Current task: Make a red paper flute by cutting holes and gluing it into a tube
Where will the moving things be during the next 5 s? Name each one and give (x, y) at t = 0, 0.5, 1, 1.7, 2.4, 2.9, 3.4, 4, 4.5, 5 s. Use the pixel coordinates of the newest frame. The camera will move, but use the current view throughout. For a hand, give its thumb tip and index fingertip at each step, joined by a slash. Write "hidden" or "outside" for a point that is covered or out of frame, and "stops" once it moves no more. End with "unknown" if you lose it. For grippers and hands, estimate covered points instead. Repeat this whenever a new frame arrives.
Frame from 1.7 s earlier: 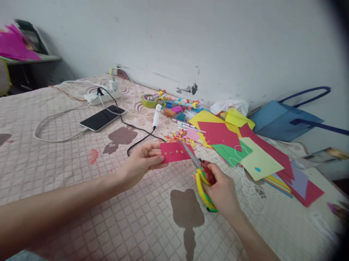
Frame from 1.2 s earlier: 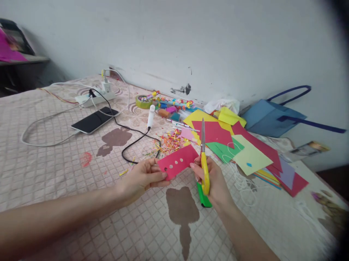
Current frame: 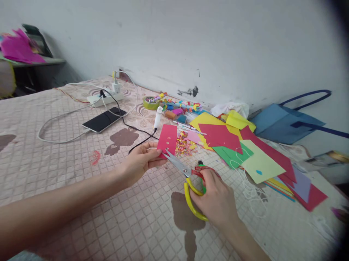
red paper strip with holes: (167, 141) (167, 139) (168, 143) (172, 168) (152, 138) (153, 139) (154, 140) (166, 159) (164, 163) (174, 177)
scissors with yellow and red handles: (190, 176) (192, 175) (200, 171) (197, 169) (189, 172) (189, 172) (193, 171) (202, 164) stops
left hand: (166, 150)/(162, 148) (164, 152)/(162, 150) (166, 155)/(161, 154) (178, 173)/(179, 179) (162, 149)/(162, 148) (160, 150)/(163, 147) (160, 149)/(163, 147) (178, 175)/(179, 173) (179, 169)/(181, 181) (180, 167)/(182, 161)
right hand: (191, 181)/(198, 177) (193, 177)/(199, 175) (190, 175)/(198, 178) (185, 177)/(190, 175) (189, 179)/(197, 174) (190, 174)/(198, 177) (194, 173)/(200, 175) (187, 174)/(193, 171) (187, 173)/(192, 171) (192, 177)/(196, 171)

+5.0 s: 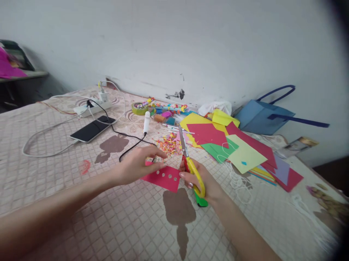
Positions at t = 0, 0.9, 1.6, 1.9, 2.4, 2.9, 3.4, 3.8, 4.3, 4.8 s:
red paper strip with holes: (162, 176) (150, 186) (140, 182) (137, 182) (134, 184) (140, 180) (144, 179) (144, 179) (145, 179) (150, 178)
scissors with yellow and red handles: (188, 160) (190, 171) (185, 173) (185, 174) (186, 177) (185, 175) (185, 172) stops
left hand: (166, 166)/(168, 160) (169, 168)/(163, 175) (160, 161)/(156, 169) (158, 165)/(155, 171) (155, 171)/(152, 177) (158, 160)/(157, 165) (158, 159)/(157, 163) (158, 160)/(155, 165) (157, 158)/(158, 161) (159, 160)/(159, 162)
right hand: (179, 174)/(183, 168) (180, 179)/(188, 171) (185, 176)/(192, 171) (187, 176)/(192, 174) (186, 178)/(193, 176) (184, 179)/(191, 174) (186, 176)/(192, 172) (186, 175)/(193, 174) (185, 176)/(192, 172) (182, 177)/(190, 174)

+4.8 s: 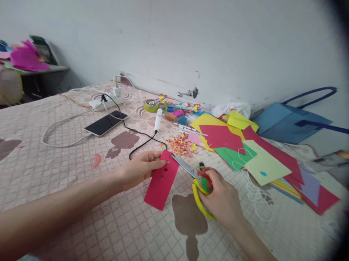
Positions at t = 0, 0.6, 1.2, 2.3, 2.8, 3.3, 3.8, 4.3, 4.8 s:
red paper strip with holes: (162, 181) (177, 206) (177, 175) (180, 186) (180, 184) (181, 186) (178, 185) (179, 163) (181, 162)
left hand: (173, 162)/(172, 164) (183, 182)/(179, 178) (172, 160)/(169, 163) (173, 166)/(171, 170) (172, 161)/(173, 162) (171, 164)/(171, 164) (172, 166)/(171, 167) (169, 155)/(167, 156) (171, 158)/(170, 158)
right hand: (194, 182)/(203, 180) (182, 182)/(189, 178) (194, 181)/(200, 176) (199, 180)/(203, 180) (197, 183)/(201, 177) (200, 181)/(205, 179) (200, 178)/(206, 176) (197, 181)/(203, 179) (195, 179)/(202, 180)

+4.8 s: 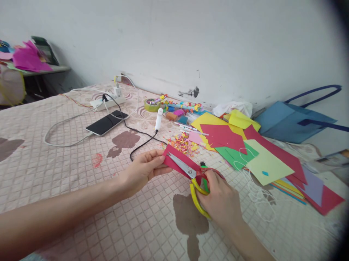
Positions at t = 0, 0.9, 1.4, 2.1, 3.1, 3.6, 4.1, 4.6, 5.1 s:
red paper strip with holes: (182, 162) (183, 171) (186, 188) (167, 193) (150, 178) (167, 195) (174, 196) (175, 193) (163, 189)
scissors with yellow and red handles: (195, 177) (203, 174) (200, 182) (228, 157) (242, 161) stops
green utility knife: (206, 186) (206, 186) (206, 186) (206, 186) (224, 182) (240, 190) (235, 182) (221, 186) (232, 182)
left hand: (171, 157)/(171, 157) (173, 159)/(170, 160) (177, 166)/(172, 168) (175, 167)/(170, 162) (168, 155)/(165, 148) (176, 169)/(178, 160) (177, 217)/(172, 203) (163, 202)/(168, 206) (173, 191)/(166, 186)
right hand: (196, 179)/(203, 179) (198, 178)/(205, 174) (189, 189)/(196, 184) (224, 162)/(229, 160) (216, 166)/(212, 163) (217, 163)/(210, 164) (222, 162)/(217, 154) (217, 170)/(210, 157) (221, 163)/(213, 156)

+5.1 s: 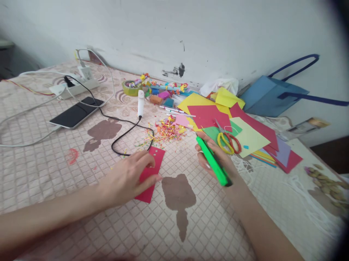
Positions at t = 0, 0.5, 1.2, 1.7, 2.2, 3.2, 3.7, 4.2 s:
red paper strip with holes: (150, 175) (153, 167) (156, 179) (160, 180) (171, 182) stops
green utility knife: (212, 160) (192, 167) (218, 161) (204, 170) (201, 168) (223, 161) (217, 160) (217, 160)
left hand: (159, 176)/(153, 172) (144, 184)/(154, 177) (158, 171)/(156, 166) (161, 165)/(156, 164) (153, 162)/(140, 167) (159, 194)/(151, 202) (113, 165)/(110, 169) (124, 160)/(124, 164)
right hand: (205, 143)/(198, 136) (190, 153)/(184, 154) (197, 150)/(198, 142) (180, 159)/(185, 151) (184, 158)/(186, 151) (199, 147)/(199, 141) (194, 149)/(195, 145) (193, 150)/(194, 145)

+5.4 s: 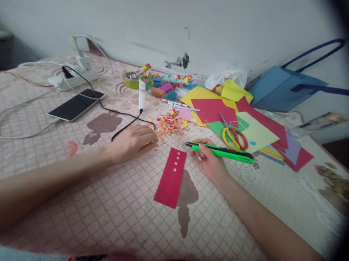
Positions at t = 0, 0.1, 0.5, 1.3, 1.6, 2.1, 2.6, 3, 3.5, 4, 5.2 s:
green utility knife: (221, 152) (223, 151) (222, 158) (215, 141) (215, 143) (228, 149) (218, 146) (234, 147) (241, 149) (248, 144) (226, 147)
left hand: (157, 142)/(156, 145) (160, 152)/(155, 153) (163, 224)/(168, 215) (171, 226)/(177, 218) (171, 225)/(176, 218) (171, 176)/(183, 173) (158, 129)/(161, 129) (161, 139)/(160, 145) (163, 140)/(161, 146) (163, 141)/(161, 147) (164, 144)/(163, 150)
right hand: (199, 144)/(196, 143) (200, 144)/(198, 143) (196, 149)/(196, 145) (193, 136)/(191, 132) (192, 141)/(189, 137) (206, 140)/(205, 136) (199, 137)/(199, 132) (212, 134)/(213, 129) (222, 134)/(223, 128) (223, 132)/(219, 135) (210, 130)/(208, 125)

